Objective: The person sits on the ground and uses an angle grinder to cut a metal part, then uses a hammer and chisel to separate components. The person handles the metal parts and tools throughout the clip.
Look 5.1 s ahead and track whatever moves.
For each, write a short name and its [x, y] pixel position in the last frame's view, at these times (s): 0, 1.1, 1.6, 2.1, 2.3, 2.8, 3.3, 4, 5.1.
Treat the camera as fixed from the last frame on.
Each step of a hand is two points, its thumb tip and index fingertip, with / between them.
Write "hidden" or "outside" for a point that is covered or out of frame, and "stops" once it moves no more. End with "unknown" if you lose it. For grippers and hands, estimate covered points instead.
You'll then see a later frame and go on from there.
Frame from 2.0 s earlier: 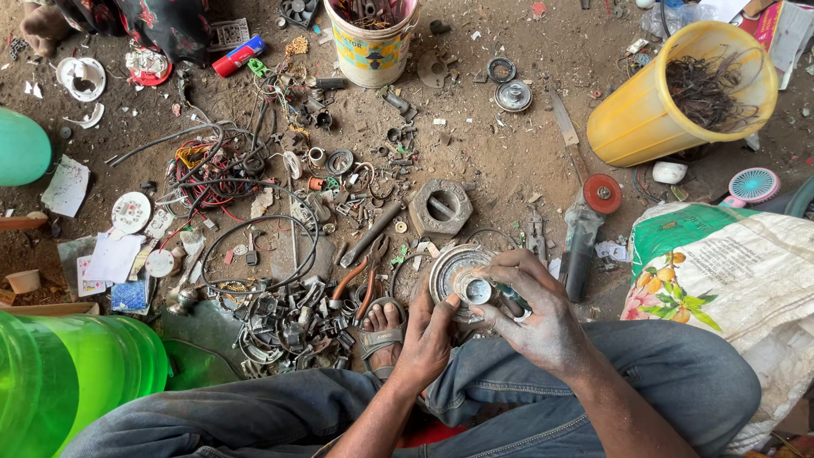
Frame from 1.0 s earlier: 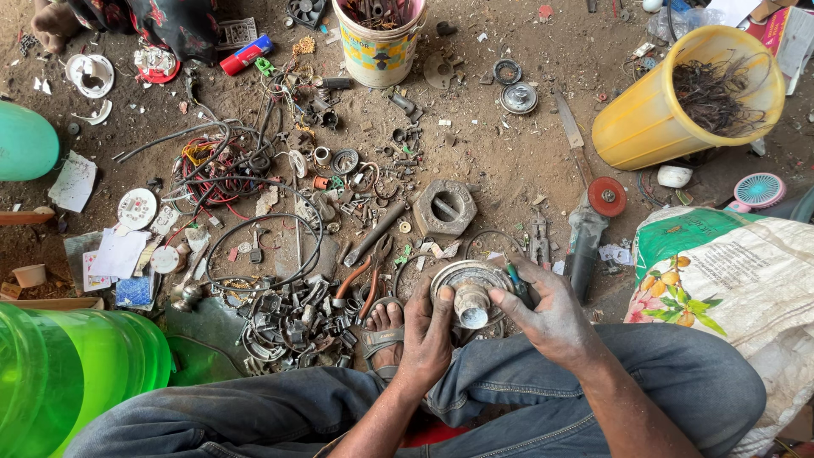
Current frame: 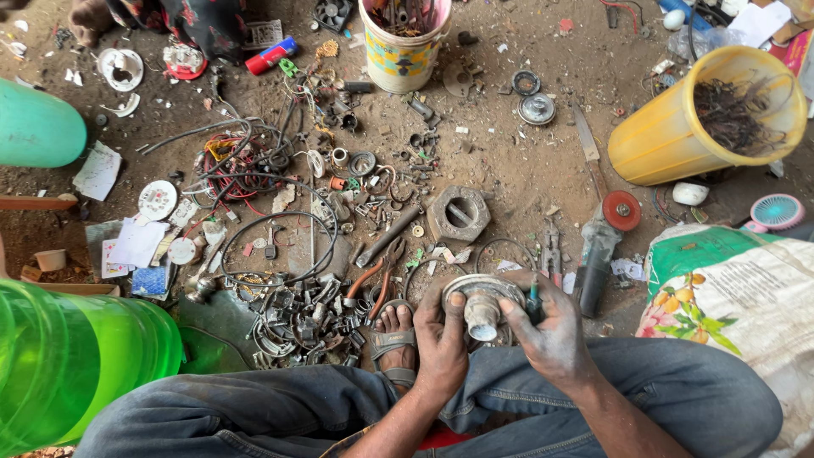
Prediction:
round metal part with a hub: [483, 305] [479, 284] [480, 285] [421, 239] [435, 218] [464, 187] [465, 199] [458, 190] [462, 192]
angle grinder with red disc: [602, 247] [602, 247] [602, 247] [602, 247] [602, 247] [636, 167] [620, 217] [635, 174] [564, 191]
small teal screwdriver: [534, 293] [527, 267] [530, 266] [517, 272] [513, 273] [506, 276] stops
left hand: [460, 293]/[470, 283] [443, 277]/[455, 266] [447, 269]/[463, 276] [416, 238]/[416, 230] [431, 225]/[429, 219] [453, 206]/[439, 196] [455, 223]/[429, 198] [549, 312]/[550, 270] [448, 203]/[440, 189]
right hand: [504, 301]/[500, 281] [509, 275]/[506, 267] [513, 273]/[507, 266] outside [570, 258]/[576, 248] [573, 251]/[579, 240] [583, 274]/[596, 270] [583, 243]/[577, 227] [552, 272]/[562, 257]

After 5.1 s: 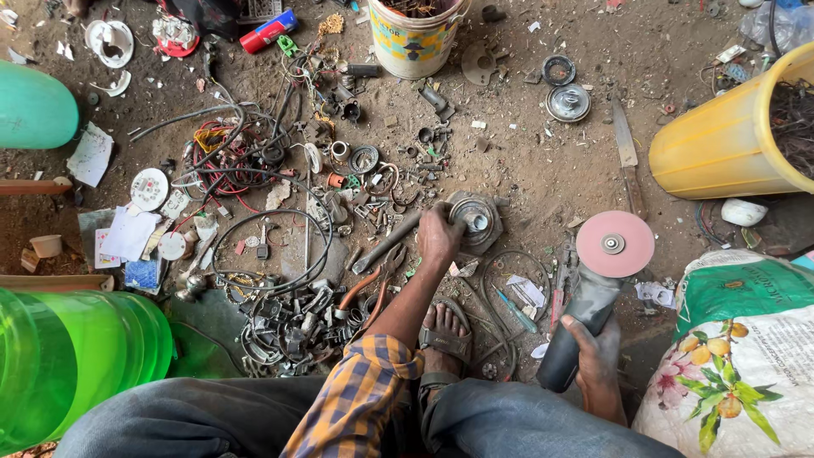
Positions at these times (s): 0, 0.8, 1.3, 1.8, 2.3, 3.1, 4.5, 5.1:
angle grinder with red disc: [593, 295] [592, 300] [582, 298] [555, 261] [538, 256] [526, 256] [515, 260] [513, 261]
left hand: [458, 222]/[449, 205] [472, 240]/[481, 190] [485, 255]/[487, 191] [482, 254]/[479, 185] [481, 254]/[477, 184] [482, 254]/[480, 190] stops
right hand: [566, 320]/[579, 301] [560, 325]/[575, 307] [551, 324]/[571, 304] [528, 301]/[564, 261] [522, 294]/[554, 256] stops

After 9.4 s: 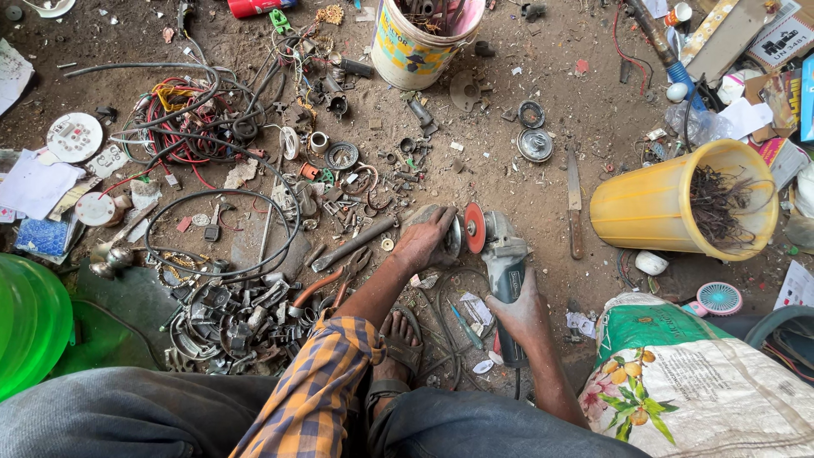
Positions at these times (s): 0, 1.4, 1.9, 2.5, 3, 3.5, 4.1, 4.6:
angle grinder with red disc: [505, 267] [507, 281] [506, 280] [519, 275] [525, 278] [514, 277] stops
right hand: [489, 299]/[520, 270] [491, 313]/[521, 290] [489, 310]/[520, 284] [497, 305]/[528, 282] [506, 308]/[532, 288] [496, 310]/[523, 291] [493, 310]/[523, 285] [490, 309]/[523, 281]

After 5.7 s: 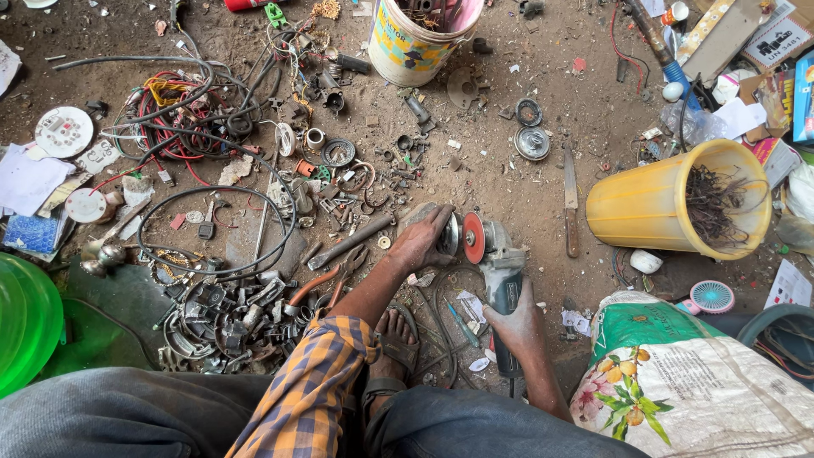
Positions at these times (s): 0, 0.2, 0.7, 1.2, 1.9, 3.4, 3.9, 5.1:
angle grinder with red disc: [502, 276] [502, 275] [502, 275] [503, 275] [502, 272] [503, 276] [503, 273] [521, 274]
right hand: [484, 309]/[516, 280] [485, 310]/[517, 280] [485, 309]/[515, 282] [485, 309]/[514, 282] [485, 305]/[515, 282] [486, 310]/[517, 284] [486, 307]/[516, 283] [500, 305]/[530, 288]

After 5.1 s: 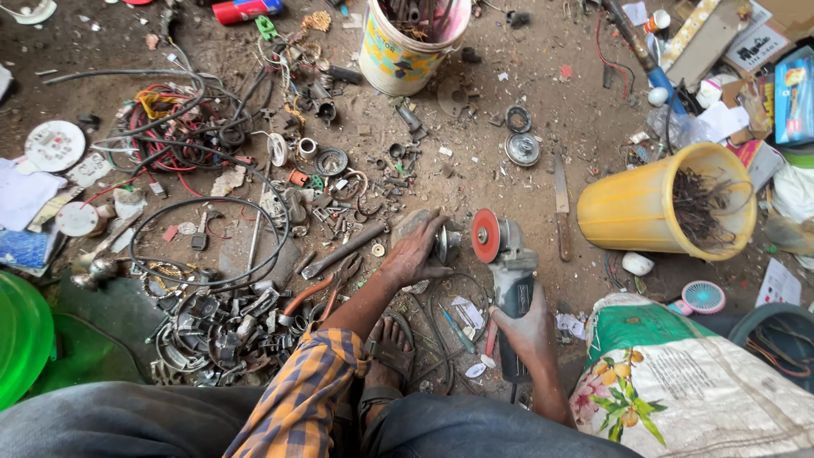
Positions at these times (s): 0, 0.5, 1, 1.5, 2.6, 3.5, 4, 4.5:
angle grinder with red disc: [513, 277] [503, 281] [496, 281] [493, 279] [492, 276] [492, 272] [505, 272] [505, 277]
right hand: [493, 309]/[521, 292] [485, 313]/[513, 289] [480, 313]/[508, 287] [477, 313]/[508, 288] [476, 310]/[504, 283] [476, 307]/[504, 284] [485, 302]/[509, 282] [486, 307]/[507, 288]

